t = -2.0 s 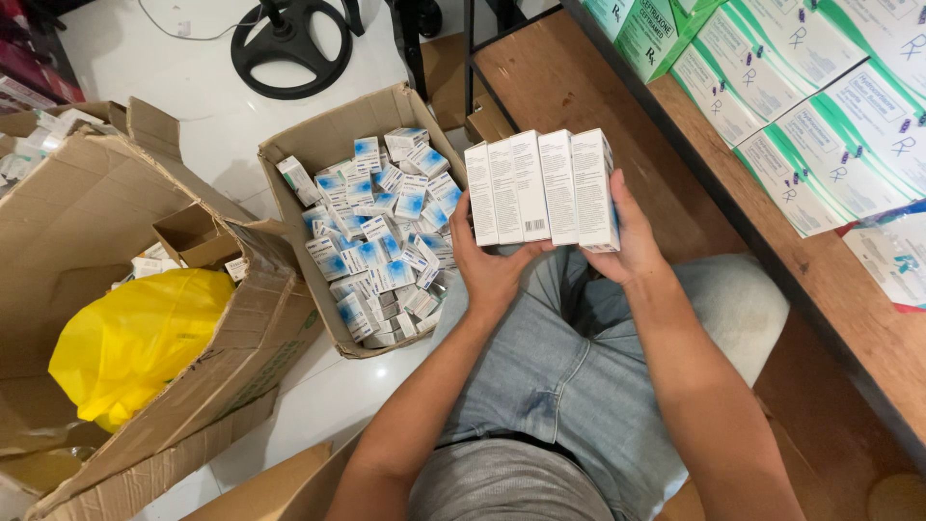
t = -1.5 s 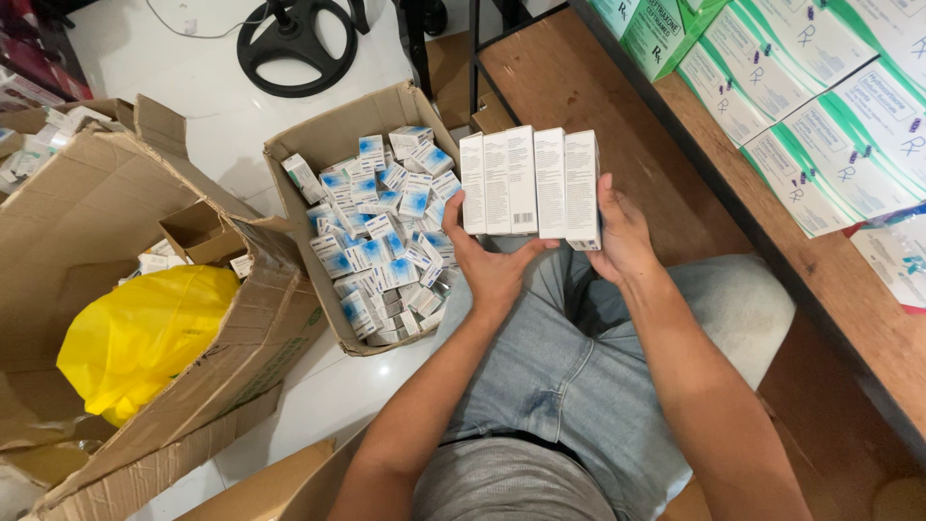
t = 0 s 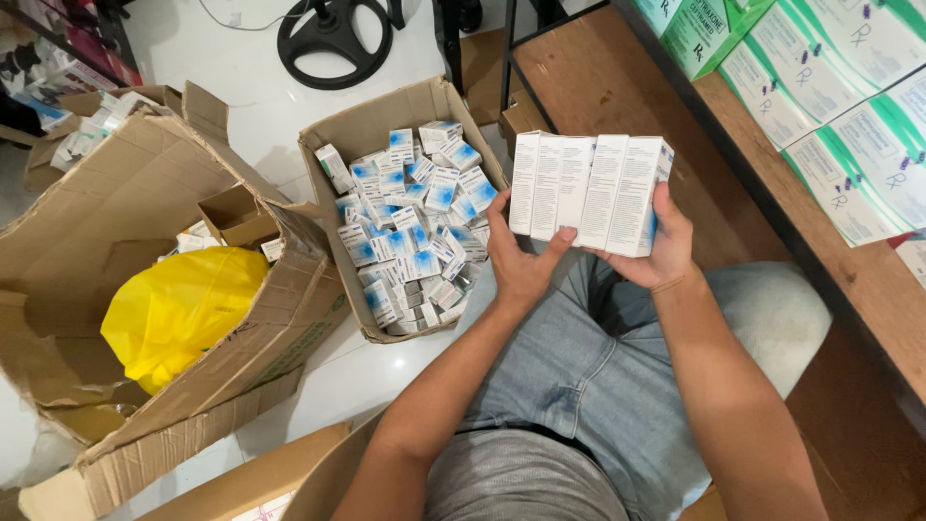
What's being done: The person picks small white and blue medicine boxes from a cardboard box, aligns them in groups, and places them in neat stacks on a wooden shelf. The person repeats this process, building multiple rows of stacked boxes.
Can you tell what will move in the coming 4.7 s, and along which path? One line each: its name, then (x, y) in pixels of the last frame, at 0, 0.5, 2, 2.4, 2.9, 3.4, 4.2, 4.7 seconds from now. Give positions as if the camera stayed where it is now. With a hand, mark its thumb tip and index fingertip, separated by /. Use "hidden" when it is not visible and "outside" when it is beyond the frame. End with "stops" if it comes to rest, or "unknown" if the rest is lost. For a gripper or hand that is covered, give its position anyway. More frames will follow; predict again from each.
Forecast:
bunch of white and blue medicine boxes: (587, 191) (593, 191) outside outside outside outside outside outside
left hand: (571, 227)/(515, 188) (560, 222)/(518, 190) outside outside outside outside outside outside
right hand: (670, 185)/(596, 164) (673, 193)/(602, 170) outside outside outside outside outside outside

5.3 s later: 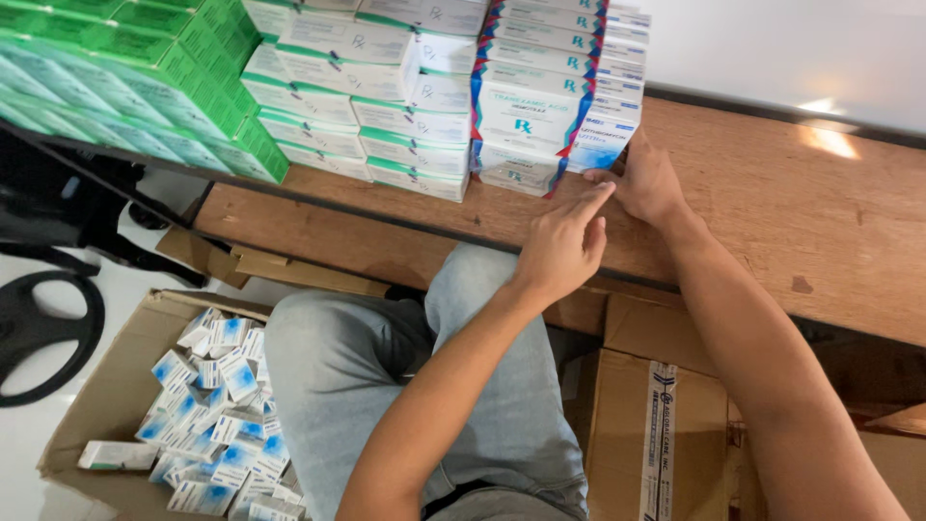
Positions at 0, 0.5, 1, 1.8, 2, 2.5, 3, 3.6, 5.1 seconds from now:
left hand: (596, 221)/(607, 182) (570, 239)/(574, 200) (551, 246)/(552, 202) (169, 474)/(149, 469) (181, 467)/(168, 465) (284, 478)/(281, 469) outside outside (158, 456)/(174, 442)
right hand: (586, 173)/(610, 125) (591, 189)/(634, 98) (580, 180)/(637, 86) (148, 488)/(147, 477) (139, 501)/(128, 489) (159, 436)/(151, 421) (159, 434)/(148, 421) (158, 430)/(146, 419) (176, 440)/(142, 420)

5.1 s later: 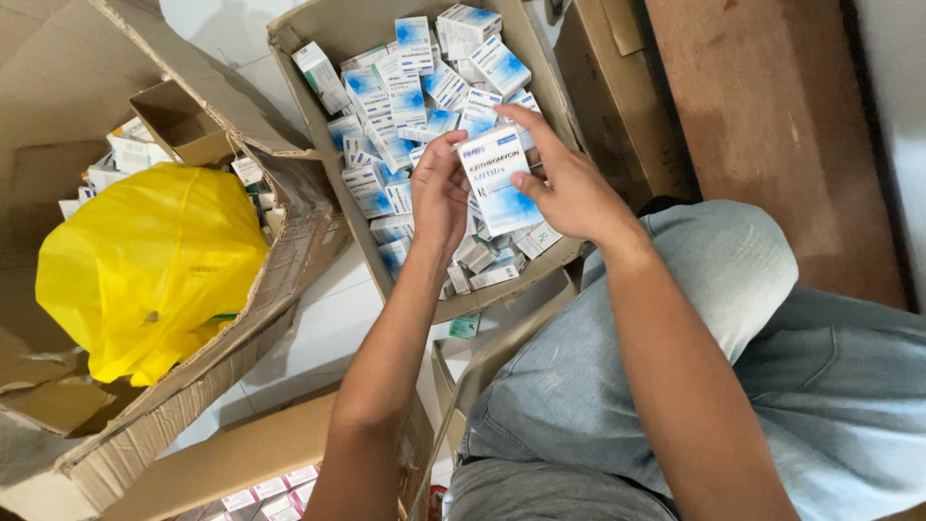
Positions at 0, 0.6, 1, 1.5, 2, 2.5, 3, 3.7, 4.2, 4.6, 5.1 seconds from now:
white and blue azithromycin box: (499, 181) (560, 89) (529, 134) (553, 153) (582, 158) (585, 160) (570, 174) (555, 174) (615, 126) (611, 117) (584, 136)
white and blue azithromycin box: hidden (470, 187) (460, 176) (518, 184) (527, 183) (504, 184) (493, 202) (495, 161) (514, 153) (528, 148) (544, 142)
left hand: (448, 149)/(462, 140) (472, 196)/(453, 199) (433, 178)/(438, 174) (504, 272)/(501, 142) (534, 159)/(508, 126) (517, 175)/(483, 140) (512, 204)/(487, 159) (502, 149)/(508, 120) (522, 246)/(523, 232) (499, 236)/(501, 215) (459, 240)/(422, 196)
right hand: (516, 181)/(502, 110) (571, 97)/(610, 34) (545, 120)/(543, 106) (587, 130)/(547, 141) (605, 133)/(571, 129) (575, 187)/(590, 114) (560, 203)/(570, 119) (555, 186)/(558, 108) (615, 124)/(609, 105) (610, 116)/(614, 97) (582, 142)/(579, 108)

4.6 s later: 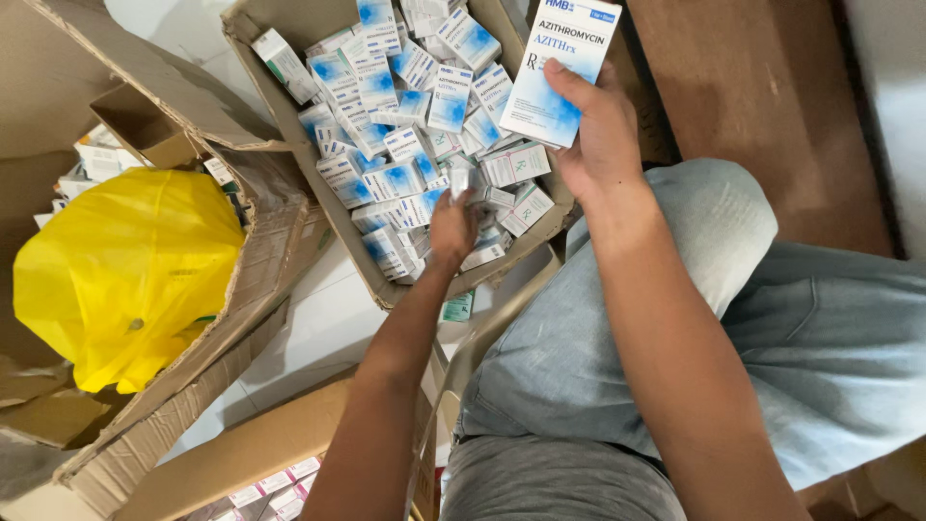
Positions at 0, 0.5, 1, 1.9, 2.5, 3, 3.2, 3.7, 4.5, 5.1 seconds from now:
white and blue azithromycin box: (560, 69) (531, 92) (504, 143) (495, 152) (520, 128) (544, 105) (539, 101) (541, 90) (537, 162) (564, 136)
white and blue azithromycin box: (471, 109) (490, 102) (451, 157) hidden hidden (494, 104) (491, 102) (494, 90) (481, 165) (510, 133)
white and blue azithromycin box: (462, 179) (433, 186) (416, 199) (435, 195) (463, 157) (475, 106) (473, 102) (477, 94) (441, 164) (466, 131)
white and blue azithromycin box: hidden hidden hidden hidden hidden (381, 203) (386, 209) (388, 209) (395, 170) (421, 137)
left hand: (472, 208)/(473, 186) (412, 213)/(367, 170) (441, 229)/(381, 187) (446, 190)/(382, 149) (436, 151)/(417, 106) (413, 216)/(397, 188) (408, 247)/(408, 214) (401, 231)/(397, 226) (414, 215)/(397, 163) (383, 167)/(394, 139)
right hand: (557, 68)/(564, 48) (527, 99)/(526, 62) (512, 148)/(482, 126) (481, 161)/(493, 113) (461, 202)/(481, 95) (531, 97)/(513, 70) (531, 93)/(514, 70) (525, 99)/(523, 63) (563, 202)/(493, 153) (598, 163)/(517, 138)

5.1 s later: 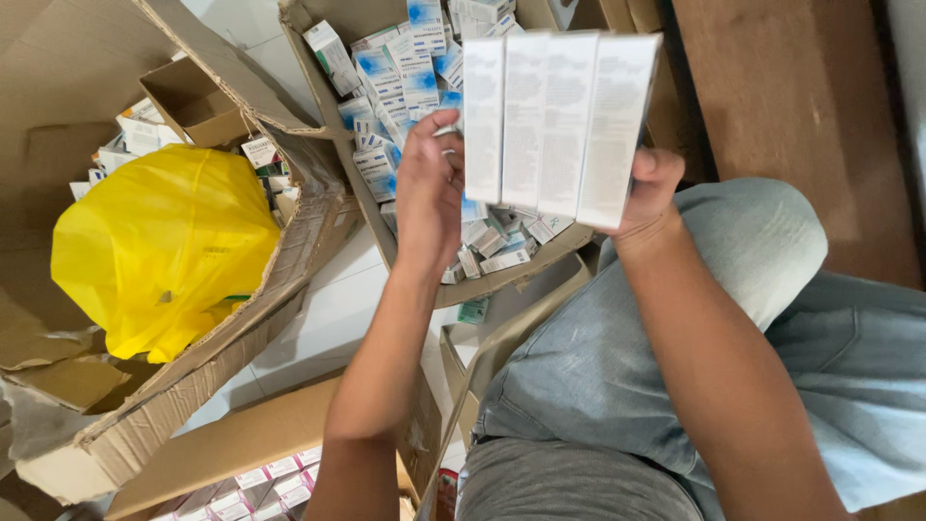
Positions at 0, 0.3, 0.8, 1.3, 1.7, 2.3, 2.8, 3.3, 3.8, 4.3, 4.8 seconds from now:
white and blue azithromycin box: (618, 130) (660, 92) (647, 91) (636, 94) (636, 93) (639, 94) (644, 101) (597, 152) (614, 158) (593, 170) (640, 163)
white and blue azithromycin box: (566, 124) (607, 83) (597, 85) (587, 85) (587, 85) (589, 82) (593, 91) (544, 151) (563, 156) (541, 165) (587, 156)
white and blue azithromycin box: (524, 120) (562, 76) (553, 80) (546, 80) (545, 80) (550, 76) (553, 81) (507, 147) (523, 150) (508, 161) (541, 151)
white and blue azithromycin box: (483, 120) (522, 72) (515, 73) (508, 73) (506, 73) (513, 69) (516, 74) (473, 145) (485, 150) (474, 157) (500, 150)
white and blue azithromycin box: hidden hidden hidden hidden hidden (447, 187) (461, 182) (459, 209) (423, 171) (443, 153) (459, 148)
left hand: (439, 149)/(448, 126) (472, 196)/(455, 182) (464, 210)/(445, 213) (469, 216)/(459, 222) (470, 211)/(460, 218) (458, 200)/(439, 199) (473, 214)/(441, 199) (422, 200)/(447, 144) (438, 176)/(412, 142) (461, 156)/(420, 92) (500, 182)/(447, 114)
right hand: (648, 158)/(572, 130) (689, 133)/(599, 76) (681, 125)/(590, 75) (667, 129)/(585, 79) (656, 130)/(576, 79) (658, 140)/(575, 77) (661, 149)/(580, 77) (626, 188)/(557, 145) (639, 194)/(572, 155) (619, 200)/(550, 159) (665, 184)/(599, 130)

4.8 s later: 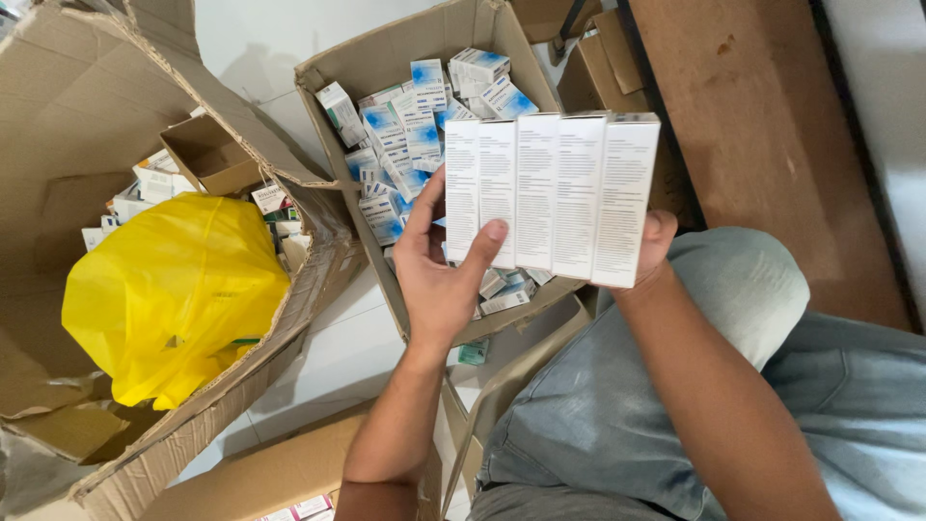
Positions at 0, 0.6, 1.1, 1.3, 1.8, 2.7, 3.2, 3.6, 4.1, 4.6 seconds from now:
white and blue azithromycin box: (625, 203) (800, 198) (805, 249) (801, 258) (782, 237) (765, 213) (751, 207) hidden hidden hidden
white and blue azithromycin box: (577, 197) (753, 187) (766, 211) (766, 222) (728, 207) (710, 200) (689, 192) hidden hidden hidden
white and blue azithromycin box: (535, 192) (694, 175) (720, 185) (716, 191) (679, 192) (648, 184) (629, 179) hidden hidden hidden
white and blue azithromycin box: (498, 192) (648, 174) (660, 180) (652, 186) (614, 187) (588, 181) (573, 174) hidden hidden hidden
white and blue azithromycin box: (462, 191) (584, 169) (593, 180) (586, 184) (554, 179) (532, 171) (519, 163) hidden hidden hidden
left hand: (501, 222)/(452, 162) (450, 165)/(478, 140) (440, 243)/(441, 196) (446, 231)/(446, 207) (449, 216)/(441, 193) (470, 255)/(460, 219) (479, 272)/(477, 255) (496, 221)/(514, 215) (472, 242)/(472, 222) (424, 205)/(407, 192)
right hand: (649, 221)/(587, 174) (677, 138)/(570, 120) (662, 134)/(566, 117) (650, 130)/(558, 115) (643, 142)/(554, 123) (710, 190)/(624, 142) (702, 187)/(619, 136) unknown

